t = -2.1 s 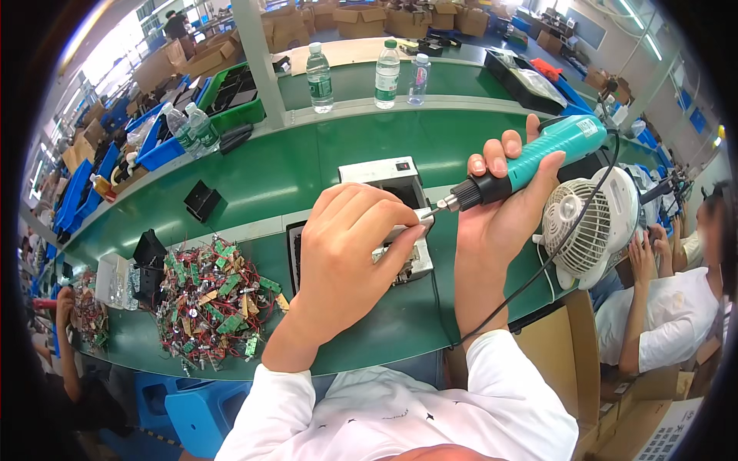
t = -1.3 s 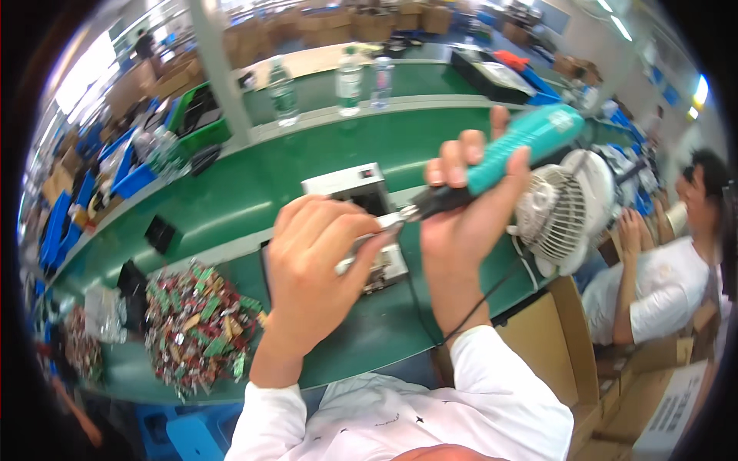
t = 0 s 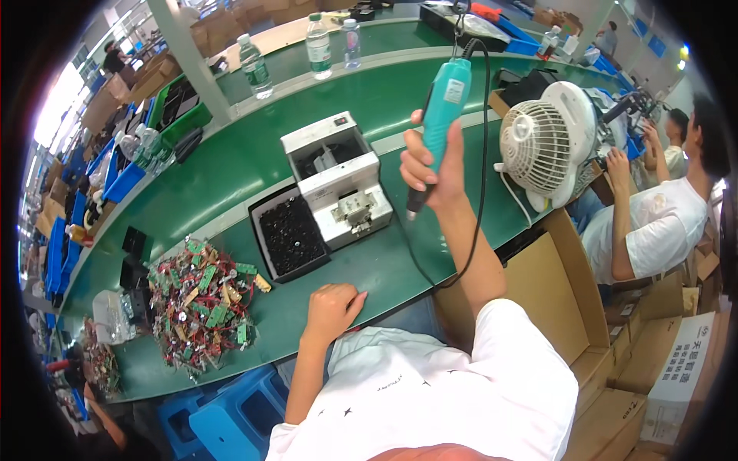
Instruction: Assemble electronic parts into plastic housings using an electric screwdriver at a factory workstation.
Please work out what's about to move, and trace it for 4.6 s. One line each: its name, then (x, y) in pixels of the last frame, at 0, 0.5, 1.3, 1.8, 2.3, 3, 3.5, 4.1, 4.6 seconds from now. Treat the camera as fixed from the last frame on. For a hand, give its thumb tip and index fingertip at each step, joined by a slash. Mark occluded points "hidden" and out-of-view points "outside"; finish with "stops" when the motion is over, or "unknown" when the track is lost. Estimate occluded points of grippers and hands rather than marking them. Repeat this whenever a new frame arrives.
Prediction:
teal electric screwdriver: (439, 124) (426, 132) (421, 142) (426, 156) (433, 156) stops
black plastic housing: hidden hidden (469, 82) (469, 82) (469, 82) (476, 96) (416, 294) (321, 274) (340, 289)
left hand: (360, 297)/(349, 305) (359, 299)/(348, 306) (365, 293)/(353, 303) (361, 297)/(351, 304) (360, 296)/(351, 302) (360, 295)/(352, 302) (399, 339)/(375, 290) (292, 279)/(303, 250) (329, 294)/(328, 294)
right hand: (456, 120)/(409, 113) (403, 149)/(422, 133) (407, 152)/(422, 130) (448, 143)/(448, 120) (457, 89)/(455, 84) (491, 124)/(478, 111) (474, 310)/(450, 314) (341, 302)/(332, 250) (358, 311)/(331, 249)

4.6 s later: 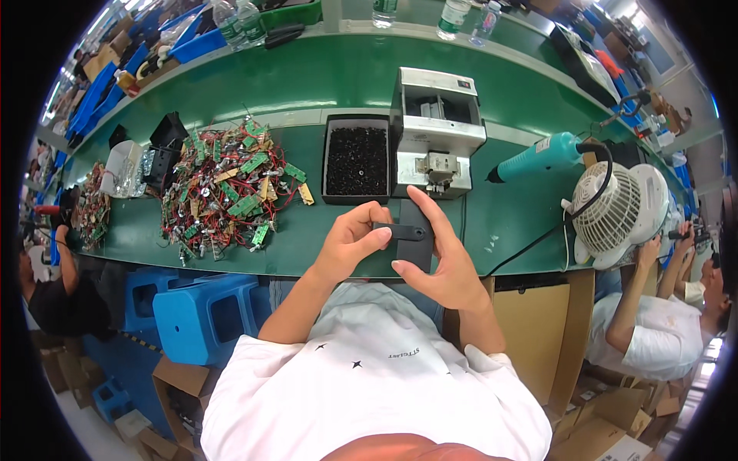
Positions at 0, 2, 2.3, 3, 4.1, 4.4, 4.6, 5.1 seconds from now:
teal electric screwdriver: (537, 158) (522, 179) (506, 181) (579, 218) (534, 142) (537, 167) stops
black plastic housing: (411, 235) (398, 224) (399, 225) (400, 228) (361, 59) (433, 39) stops
left hand: (383, 234)/(381, 234) (398, 240)/(393, 238) unknown
right hand: (404, 265)/(412, 192) (570, 222)/(493, 136) (550, 227)/(476, 147) (586, 259)/(575, 172) (505, 145)/(525, 132) (559, 160)/(555, 149) (534, 153)/(530, 144) (511, 150)/(505, 142)

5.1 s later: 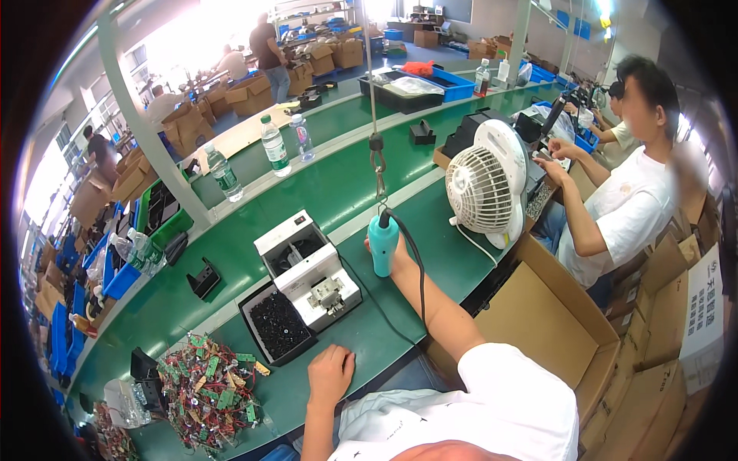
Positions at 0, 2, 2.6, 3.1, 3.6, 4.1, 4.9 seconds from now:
teal electric screwdriver: (383, 242) (383, 242) (383, 242) (383, 242) (383, 242) (382, 243) (324, 258)
black plastic housing: (422, 134) (398, 333) (292, 365) (305, 354) (314, 353) (336, 349) (337, 351)
left hand: (351, 358)/(346, 358) (356, 392)/(337, 385) (303, 371)/(297, 371) (300, 367)/(299, 372) (311, 364)/(307, 371) (334, 356)/(330, 363) (336, 356)/(332, 361)
right hand: (383, 225)/(375, 223) (433, 364)/(468, 344) (326, 381)/(295, 343) (339, 378)/(326, 358) (348, 371)/(337, 348) (393, 247)/(359, 223) (358, 263)/(304, 249)

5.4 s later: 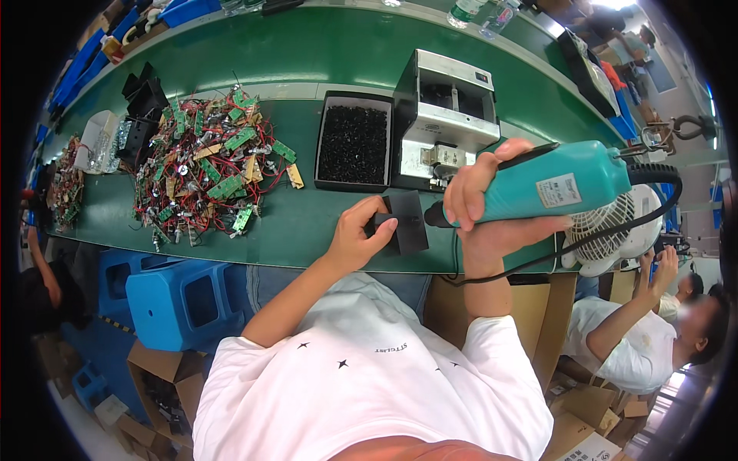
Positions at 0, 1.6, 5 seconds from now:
teal electric screwdriver: (537, 187) (557, 191) (556, 172)
black plastic housing: (405, 222) (284, 56) (140, 84)
left hand: (390, 226)/(380, 226) (332, 31)/(312, 25) unknown
right hand: (580, 242)/(492, 144) (567, 190)/(562, 155) (520, 119)/(507, 121)

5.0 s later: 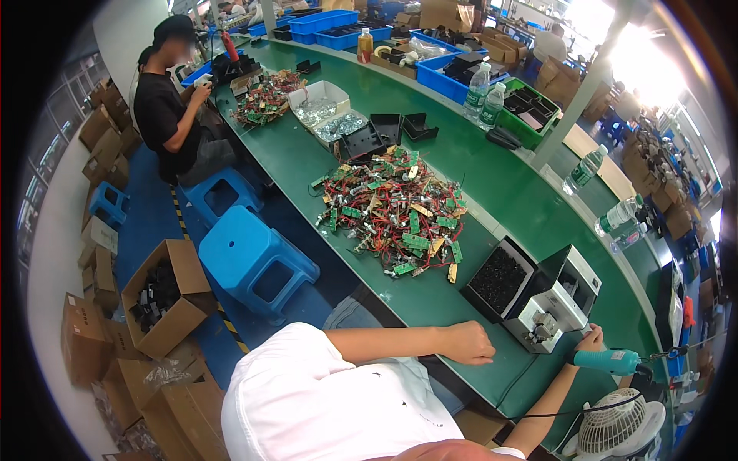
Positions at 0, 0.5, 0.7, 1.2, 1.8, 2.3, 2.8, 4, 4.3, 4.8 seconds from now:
black plastic housing: hidden hidden hidden hidden (646, 362) (646, 362) (646, 362) (536, 388) (494, 358) (504, 326)
right hand: (601, 327)/(592, 324) (599, 328)/(590, 325) (600, 326)/(589, 324) (599, 331)/(590, 328) (586, 325)/(579, 324) (592, 324)/(584, 323) (613, 318)/(613, 316) (521, 421)/(522, 423) (505, 363)/(526, 348) (495, 350)/(524, 329)

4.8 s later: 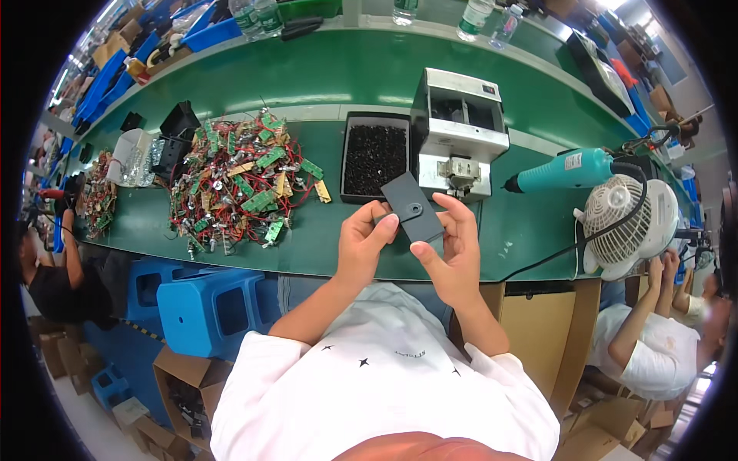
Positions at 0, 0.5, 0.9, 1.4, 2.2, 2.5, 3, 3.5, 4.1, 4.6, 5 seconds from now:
teal electric screwdriver: (563, 172) (563, 172) (563, 172) (562, 182) (537, 167) (537, 165) (538, 162) (539, 159) (555, 211) (554, 223) (545, 225)
black plastic housing: (411, 209) (413, 226) (416, 245) (421, 236) (425, 237) (425, 237) (426, 238) (426, 237) (426, 236) (429, 242) (430, 242)
left hand: (386, 221)/(383, 232) (395, 231)/(382, 245) (404, 241)/(389, 249) (413, 241)/(400, 244) stops
right hand: (412, 250)/(431, 201) (414, 265)/(449, 211) (599, 288)/(602, 274) (562, 201)/(525, 136) (541, 192)/(505, 129) unknown

